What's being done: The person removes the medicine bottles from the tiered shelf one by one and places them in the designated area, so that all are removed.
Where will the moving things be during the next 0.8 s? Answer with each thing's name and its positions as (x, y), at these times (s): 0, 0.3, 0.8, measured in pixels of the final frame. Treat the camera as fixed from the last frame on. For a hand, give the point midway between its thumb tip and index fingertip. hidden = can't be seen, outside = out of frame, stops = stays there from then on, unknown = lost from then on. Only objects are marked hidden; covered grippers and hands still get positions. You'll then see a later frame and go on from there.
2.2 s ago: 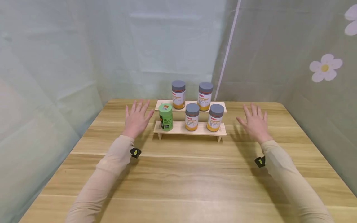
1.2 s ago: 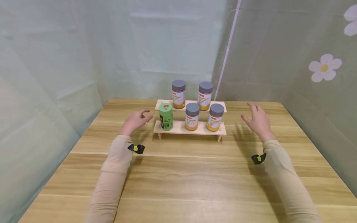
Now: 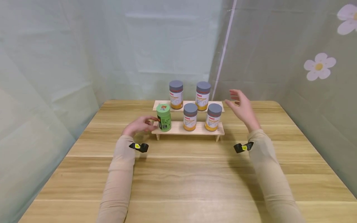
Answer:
right hand: (222, 95) (213, 91) (202, 85)

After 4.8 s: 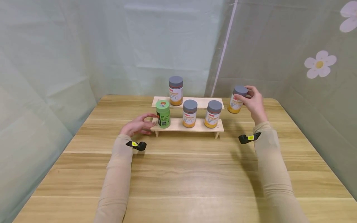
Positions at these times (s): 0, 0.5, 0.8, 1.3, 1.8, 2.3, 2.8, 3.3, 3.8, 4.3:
gray-capped white and orange medicine bottle: (238, 100) (236, 103) (233, 107) (233, 111) stops
right hand: (234, 90) (232, 95) (230, 98) (229, 102) (229, 104) (230, 105) (230, 106) (232, 98) (228, 91) (214, 89)

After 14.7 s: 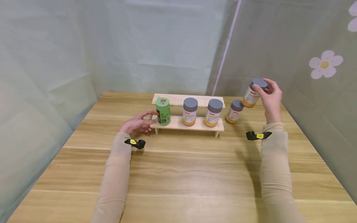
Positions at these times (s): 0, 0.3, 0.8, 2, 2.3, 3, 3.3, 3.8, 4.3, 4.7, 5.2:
gray-capped white and orange medicine bottle: (254, 93) (258, 95) (260, 102) (256, 113) stops
right hand: (252, 82) (257, 85) (259, 92) (252, 103) (253, 103) (252, 105) (256, 102) (258, 96) (250, 94) (240, 93) (226, 96)

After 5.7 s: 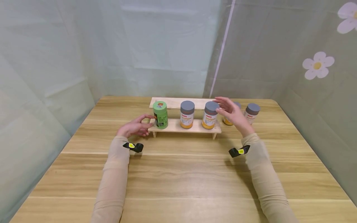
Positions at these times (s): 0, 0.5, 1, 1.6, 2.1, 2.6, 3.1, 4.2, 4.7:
gray-capped white and orange medicine bottle: (210, 115) (210, 115) (210, 115) (212, 115) (218, 114) (225, 113) (227, 111) (254, 110) (266, 110)
right hand: (210, 103) (207, 105) (206, 106) (209, 106) (214, 105) (221, 105) (225, 102) (253, 101) (266, 102)

